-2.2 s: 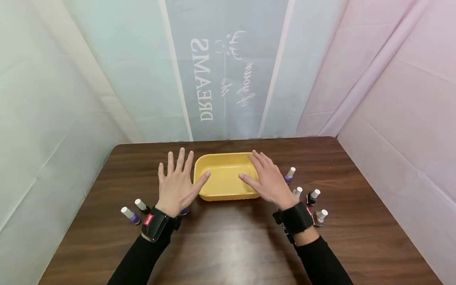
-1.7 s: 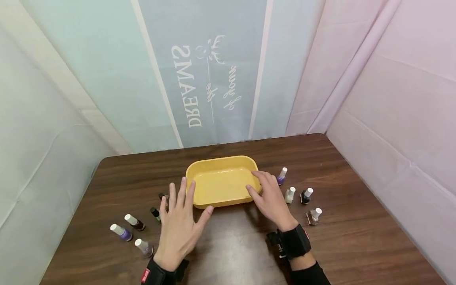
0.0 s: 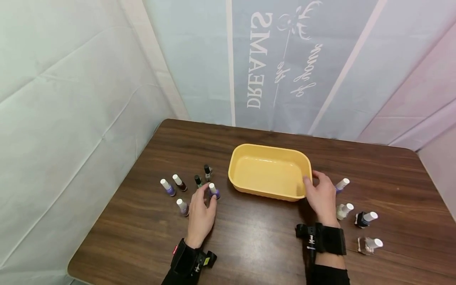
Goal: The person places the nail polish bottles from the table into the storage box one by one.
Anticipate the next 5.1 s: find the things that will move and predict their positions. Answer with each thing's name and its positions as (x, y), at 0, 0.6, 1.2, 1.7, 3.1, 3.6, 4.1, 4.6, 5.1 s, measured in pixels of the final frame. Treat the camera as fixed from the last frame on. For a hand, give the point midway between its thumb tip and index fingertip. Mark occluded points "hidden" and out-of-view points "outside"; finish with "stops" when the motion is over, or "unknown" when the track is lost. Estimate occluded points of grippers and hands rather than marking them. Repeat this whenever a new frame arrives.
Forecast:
purple nail polish bottle with white cap: (214, 191) (215, 194) (221, 199) (218, 196) (221, 181) (232, 168) (239, 161) (244, 158) (245, 158)
left hand: (215, 192) (219, 195) (225, 199) (222, 196) (223, 181) (233, 167) (242, 161) (245, 158) (247, 157)

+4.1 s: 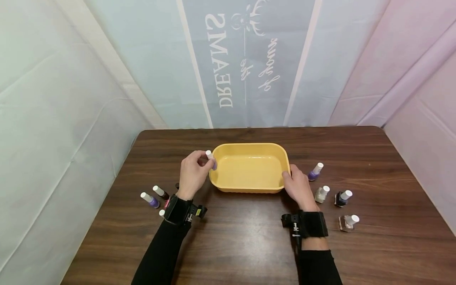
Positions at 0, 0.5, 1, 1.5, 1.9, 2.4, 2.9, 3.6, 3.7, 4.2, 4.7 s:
purple nail polish bottle with white cap: (212, 160) (217, 157) (219, 157) stops
left hand: (215, 160) (220, 157) stops

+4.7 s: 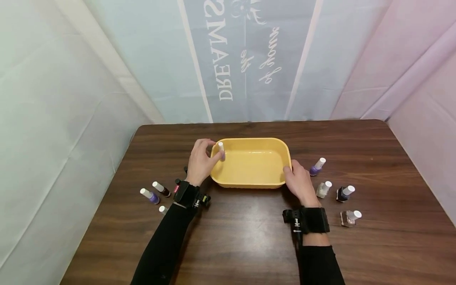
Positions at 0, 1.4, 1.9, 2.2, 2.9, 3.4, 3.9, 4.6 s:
left hand: (221, 149) (179, 177) (155, 194) (157, 200) (164, 208) stops

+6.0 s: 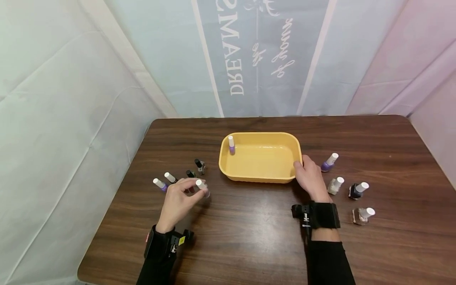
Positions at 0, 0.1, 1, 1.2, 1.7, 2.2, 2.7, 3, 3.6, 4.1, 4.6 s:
pale pink nail polish bottle with white cap: (203, 188) (206, 186) (229, 166) (234, 163) (242, 157) (246, 153) (249, 152) stops
left hand: (208, 189) (211, 187) (235, 168) (240, 165) (247, 160) (253, 157) (254, 156) (252, 155) stops

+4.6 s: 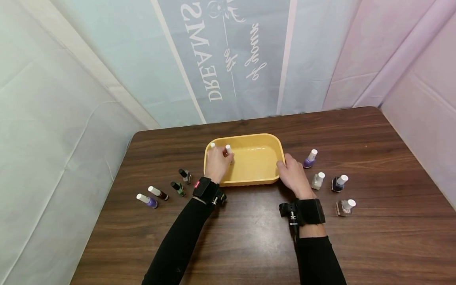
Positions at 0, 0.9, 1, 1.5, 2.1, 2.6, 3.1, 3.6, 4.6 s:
left hand: (234, 156) (231, 156) (231, 155) (232, 153) (230, 154) (220, 162) (180, 178) (126, 198) (143, 199)

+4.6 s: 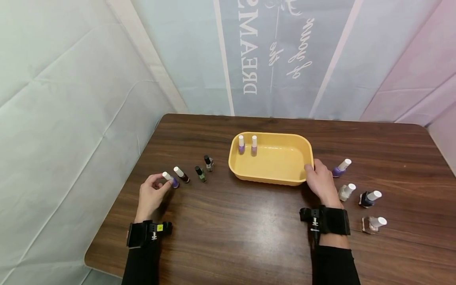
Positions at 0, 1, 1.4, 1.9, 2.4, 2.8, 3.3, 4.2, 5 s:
purple nail polish bottle with white cap: (170, 180) (172, 180) (170, 180) (168, 181) (162, 179) (163, 175) (179, 169) (234, 166) (265, 158)
left hand: (170, 180) (173, 181) (171, 181) (169, 182) (166, 181) (167, 178) (183, 170) (240, 167) (271, 163)

